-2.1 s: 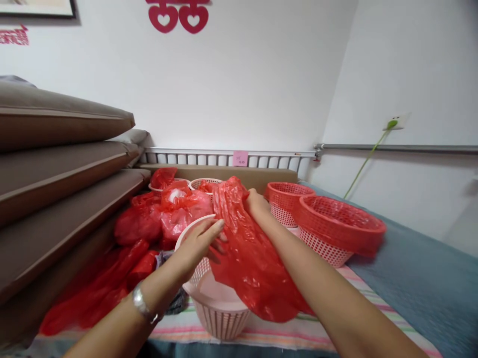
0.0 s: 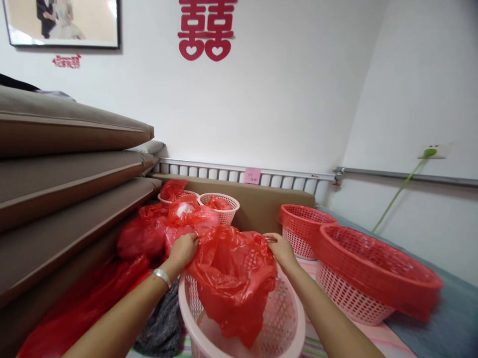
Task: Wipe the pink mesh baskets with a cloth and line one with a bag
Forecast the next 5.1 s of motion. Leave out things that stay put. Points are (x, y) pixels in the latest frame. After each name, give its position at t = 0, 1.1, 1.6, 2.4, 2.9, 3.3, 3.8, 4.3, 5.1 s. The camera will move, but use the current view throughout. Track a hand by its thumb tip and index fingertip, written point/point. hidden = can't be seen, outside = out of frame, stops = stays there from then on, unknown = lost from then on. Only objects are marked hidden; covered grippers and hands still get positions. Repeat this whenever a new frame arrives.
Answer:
red plastic bag: (233, 277) (228, 278) (234, 281) (236, 282) (241, 295) (243, 293) (235, 293) (235, 297) (234, 304)
pink mesh basket: (240, 318) (240, 318) (240, 318) (240, 318) (240, 318) (240, 318) (240, 318) (240, 318) (234, 338)
right hand: (269, 244)/(263, 237) (271, 261)/(273, 267) (277, 272)/(280, 274) (272, 274)/(261, 243) (280, 340)/(272, 336) (278, 345)/(274, 346) (275, 345)/(268, 335) outside outside

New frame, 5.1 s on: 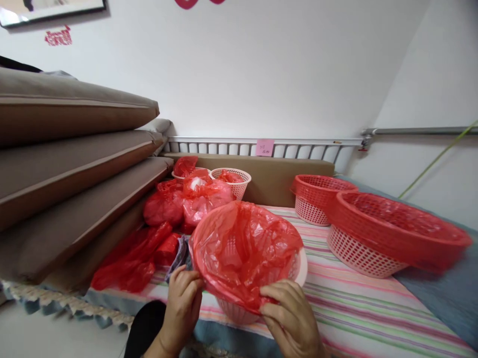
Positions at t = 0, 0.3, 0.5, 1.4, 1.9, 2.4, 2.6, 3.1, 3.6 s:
red plastic bag: (247, 254) (251, 248) (251, 244) (245, 247) (249, 248) (249, 253) (254, 252) (252, 251) (252, 256)
pink mesh basket: (248, 275) (250, 267) (251, 266) (246, 267) (249, 264) (248, 265) (251, 266) (249, 269) (250, 265)
left hand: (197, 283)/(208, 284) (224, 289)/(235, 274) (253, 298)/(254, 273) (251, 308)/(251, 292) (261, 310)/(260, 287) (262, 319)/(263, 286) (242, 298)/(246, 275) (197, 235)/(195, 245) (194, 243)/(191, 242)
right hand: (271, 308)/(263, 312) (275, 308)/(268, 313) (279, 305)/(274, 308) (288, 266)/(279, 268) (327, 295)/(318, 293) (318, 290)/(310, 280) (297, 290)/(290, 270) (287, 293)/(278, 275) (290, 294)/(281, 280)

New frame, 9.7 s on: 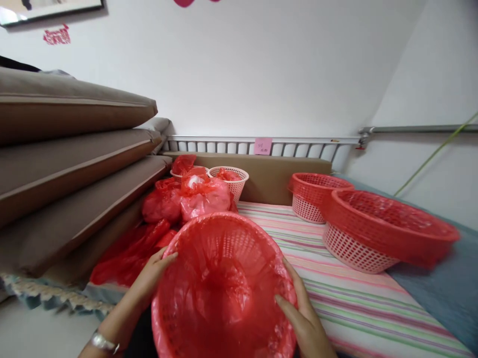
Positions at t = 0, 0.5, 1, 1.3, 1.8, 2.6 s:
red plastic bag: (224, 286) (223, 279) (224, 282) (234, 277) (235, 267) (231, 255)
pink mesh basket: (224, 288) (225, 282) (224, 285) (234, 281) (234, 273) (230, 259)
left hand: (181, 252)/(186, 244) (189, 242)/(189, 226) (189, 239)/(190, 229) (176, 221)/(179, 215) (182, 262)/(180, 254) (229, 307)/(226, 289)
right hand: (282, 283)/(286, 258) (220, 226)/(212, 210) (255, 232)/(252, 217) (272, 252)/(265, 229) (271, 246)/(269, 229) (267, 317)/(255, 305)

